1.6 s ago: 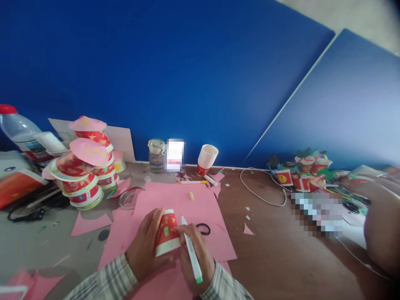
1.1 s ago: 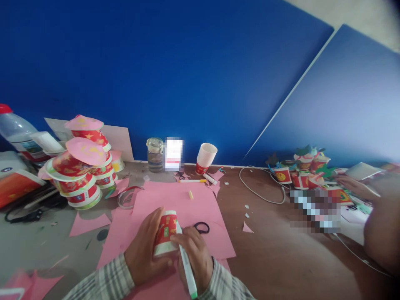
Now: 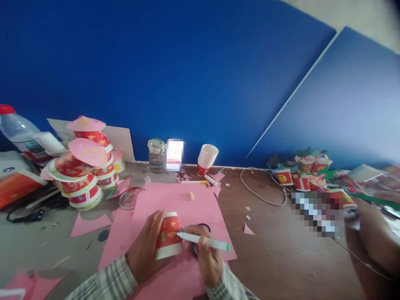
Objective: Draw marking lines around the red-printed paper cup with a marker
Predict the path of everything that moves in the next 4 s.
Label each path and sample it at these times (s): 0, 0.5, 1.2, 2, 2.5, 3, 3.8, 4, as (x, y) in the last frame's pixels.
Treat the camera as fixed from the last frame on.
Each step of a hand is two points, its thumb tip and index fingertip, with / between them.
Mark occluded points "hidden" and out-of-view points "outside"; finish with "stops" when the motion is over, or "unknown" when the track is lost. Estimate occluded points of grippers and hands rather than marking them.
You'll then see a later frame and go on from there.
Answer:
white marker with green end: (204, 241) (201, 246) (199, 250) (199, 248) (201, 244) (203, 242) stops
right hand: (203, 237)/(186, 230) (196, 243)/(182, 243) (192, 247)/(177, 248) (192, 243)/(180, 247) (194, 239)/(182, 245) (197, 234)/(186, 241) stops

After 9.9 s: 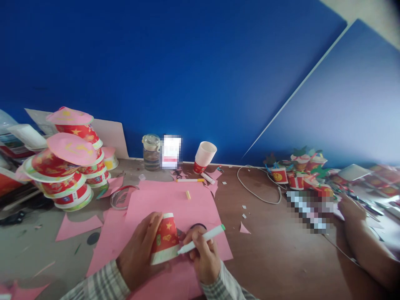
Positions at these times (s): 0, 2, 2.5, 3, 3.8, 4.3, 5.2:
white marker with green end: (201, 239) (190, 258) (182, 263) (187, 258) (193, 250) (194, 246) (193, 249)
left hand: (171, 267)/(160, 216) (169, 260)/(156, 210) (170, 264)/(156, 214) (171, 255)/(159, 216) (172, 258)/(160, 217) stops
right hand: (197, 231)/(187, 243) (180, 246)/(176, 232) (175, 253)/(172, 239) unknown

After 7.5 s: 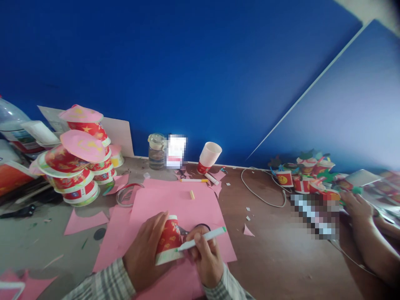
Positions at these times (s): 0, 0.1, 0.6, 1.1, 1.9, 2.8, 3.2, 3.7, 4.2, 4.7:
red-printed paper cup: (169, 239) (170, 239) (170, 239) (170, 239) (167, 231) (170, 237) stops
white marker with green end: (202, 239) (202, 240) (202, 239) (205, 237) (210, 232) (205, 235) stops
left hand: (178, 258)/(166, 215) (177, 259)/(167, 215) (177, 259)/(167, 215) (177, 258)/(166, 215) (174, 248)/(159, 206) (175, 266)/(164, 214) stops
right hand: (197, 234)/(188, 243) (197, 235)/(188, 244) (198, 233)/(190, 242) (203, 230)/(192, 240) (209, 229)/(198, 225) (202, 231)/(191, 237) (201, 231)/(190, 238) (200, 230)/(190, 235) (198, 231)/(189, 239) (200, 232)/(191, 242)

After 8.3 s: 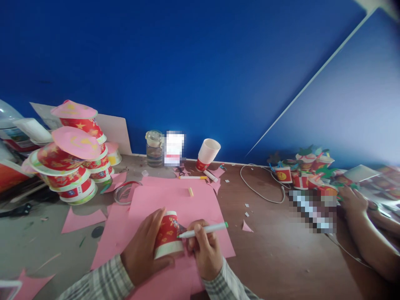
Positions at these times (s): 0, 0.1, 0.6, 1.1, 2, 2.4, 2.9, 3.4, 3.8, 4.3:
right hand: (198, 225)/(189, 234) (198, 225)/(189, 233) (196, 227)/(187, 233) (194, 229)/(186, 234) (202, 224)/(194, 234) (199, 229)/(191, 236) (195, 232)/(189, 237) (194, 235)/(187, 238) stops

